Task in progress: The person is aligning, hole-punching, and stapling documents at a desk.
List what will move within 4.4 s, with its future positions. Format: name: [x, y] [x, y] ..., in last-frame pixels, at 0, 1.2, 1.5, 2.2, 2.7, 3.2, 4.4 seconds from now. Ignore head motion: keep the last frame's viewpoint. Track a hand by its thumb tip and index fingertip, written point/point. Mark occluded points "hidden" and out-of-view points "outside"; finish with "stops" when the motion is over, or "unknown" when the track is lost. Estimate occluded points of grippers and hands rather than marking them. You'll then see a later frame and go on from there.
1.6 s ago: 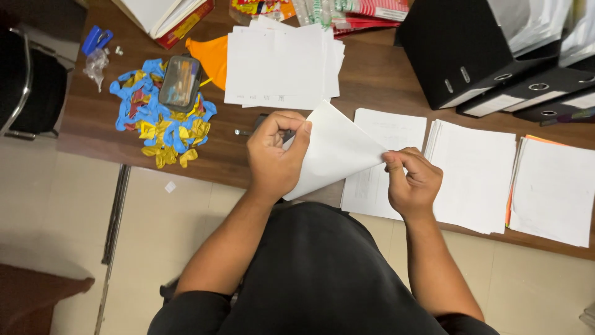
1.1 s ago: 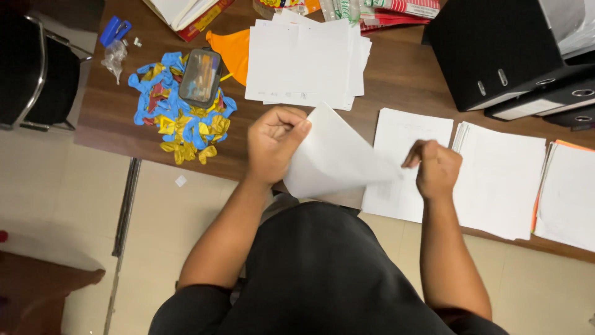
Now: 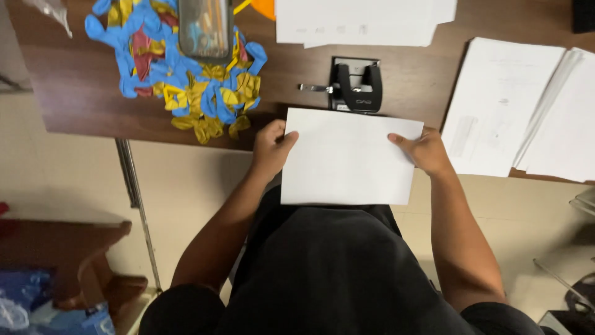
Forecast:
white paper sheet: [349, 158] [341, 126] [341, 125] [334, 128] [320, 116] [346, 133] [437, 118]
left hand: [297, 133]/[294, 133] [287, 98]/[287, 103] [287, 98]/[286, 104] [286, 99]/[286, 104] [286, 96]/[286, 101] [295, 114]/[293, 116] [343, 91]/[343, 88]
right hand: [390, 137]/[398, 136] [384, 97]/[387, 97] [384, 96]/[387, 95] [364, 109]/[373, 127] [327, 115]/[340, 129] [431, 107]/[428, 110] [491, 147]/[482, 127]

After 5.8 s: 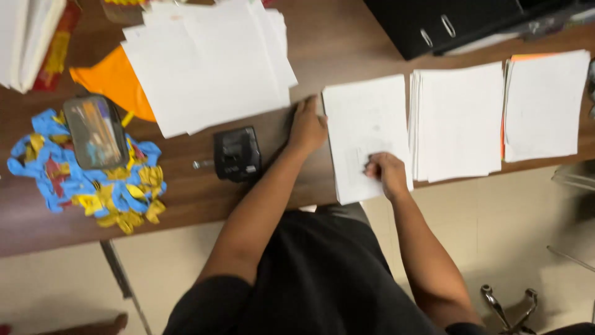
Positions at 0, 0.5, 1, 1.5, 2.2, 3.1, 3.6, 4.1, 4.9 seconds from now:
printed white paper sheets: [368, 138] [366, 133] [346, 126] [342, 148] [284, 168] [330, 155] [367, 147] [385, 154] [420, 153]
left hand: [326, 116]/[314, 93] [331, 112]/[322, 98] [305, 112]/[305, 112] [297, 130]/[298, 129] [277, 173]/[279, 163] [305, 158]/[304, 152] [330, 144]/[323, 146] [332, 161]/[316, 132] [393, 172]/[385, 157]
right hand: [378, 157]/[371, 159] [411, 145]/[398, 154] [422, 163]/[415, 162] [395, 143]/[377, 146] [380, 146]/[406, 120] [390, 135]/[384, 134] [390, 135]/[387, 131] [420, 165]/[417, 155] [423, 157]/[424, 144]

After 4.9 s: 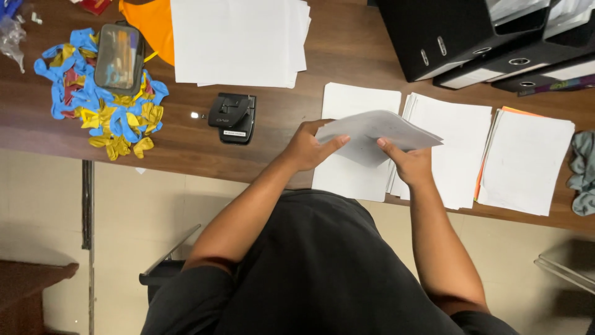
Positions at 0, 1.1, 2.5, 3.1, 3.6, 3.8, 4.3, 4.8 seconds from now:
printed white paper sheets: [377, 135] [379, 136] [152, 169] [38, 175] [4, 127] outside outside outside
left hand: [347, 140]/[346, 130] [347, 142]/[350, 131] [136, 190]/[151, 182] outside/[19, 161] outside outside/[5, 120] outside outside
right hand: [380, 142]/[385, 135] [379, 144]/[383, 135] [173, 152]/[181, 146] [38, 129]/[41, 121] [24, 94]/[33, 96] outside outside [33, 54]/[34, 48]

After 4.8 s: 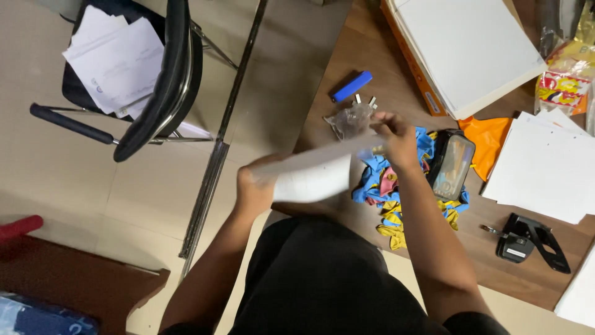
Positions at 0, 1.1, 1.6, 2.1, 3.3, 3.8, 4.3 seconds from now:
printed white paper sheets: [314, 169] [322, 126] [352, 143] [302, 168] stops
blue stapler: [351, 87] [498, 144] [501, 205] [404, 200] [341, 208] [319, 192] [362, 226]
left hand: [285, 168]/[286, 159] [304, 165]/[295, 135] [325, 164]/[316, 143] [285, 178]/[281, 186] [327, 200]/[342, 226] [307, 164]/[325, 179] [363, 222]/[359, 213]
right hand: [377, 124]/[376, 115] [482, 151]/[500, 121] [519, 190]/[507, 175] [412, 186]/[409, 174] [350, 178]/[352, 182] [321, 232]/[325, 207] [344, 226]/[347, 216]

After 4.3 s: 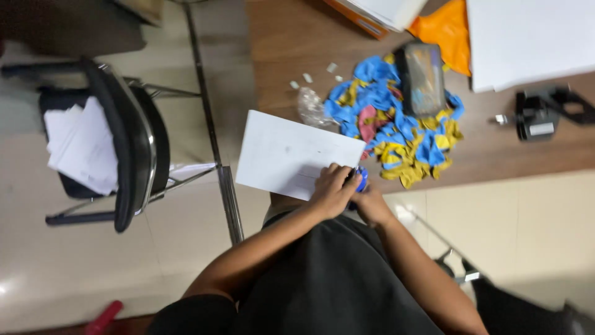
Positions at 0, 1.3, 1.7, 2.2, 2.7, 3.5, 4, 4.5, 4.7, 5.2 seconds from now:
printed white paper sheets: [296, 155] [384, 200] [414, 220] [414, 224] [403, 163] [493, 196] [576, 171] outside outside outside
blue stapler: [359, 181] [472, 172] [474, 179] [474, 185] [470, 198] [517, 239] [570, 248] outside outside outside
left hand: [356, 176]/[351, 171] [429, 184]/[422, 186] [435, 192]/[425, 194] [437, 198]/[426, 199] [381, 139]/[378, 145] [486, 180]/[476, 174] outside/[593, 145] outside outside outside
right hand: [345, 190]/[345, 180] [486, 160]/[473, 156] [487, 169]/[475, 163] [483, 174]/[471, 171] [468, 185]/[462, 177] [510, 225]/[507, 224] [581, 241]/[565, 223] outside outside outside

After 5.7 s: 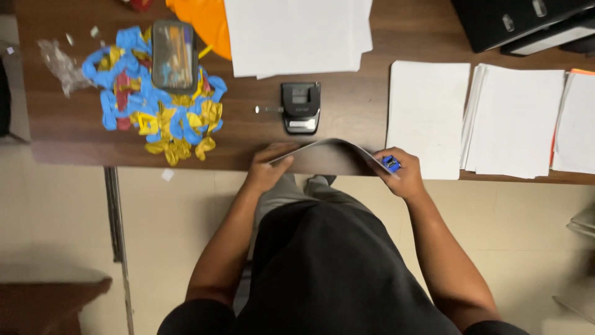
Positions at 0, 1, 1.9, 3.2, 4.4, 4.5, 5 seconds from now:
printed white paper sheets: [333, 142] [298, 84] [333, 92] [335, 101] [293, 87] [289, 86] [287, 91]
blue stapler: [390, 165] [348, 186] [347, 184] [344, 180] [342, 186] [343, 184] [346, 179]
left hand: [291, 155]/[293, 144] [259, 128]/[265, 112] [295, 146]/[296, 127] [308, 151]/[312, 133] [267, 146]/[268, 126] stops
right hand: [371, 162]/[376, 157] [373, 167]/[360, 177] [335, 192]/[338, 179] [364, 151]/[337, 168] [323, 177]/[328, 179] stops

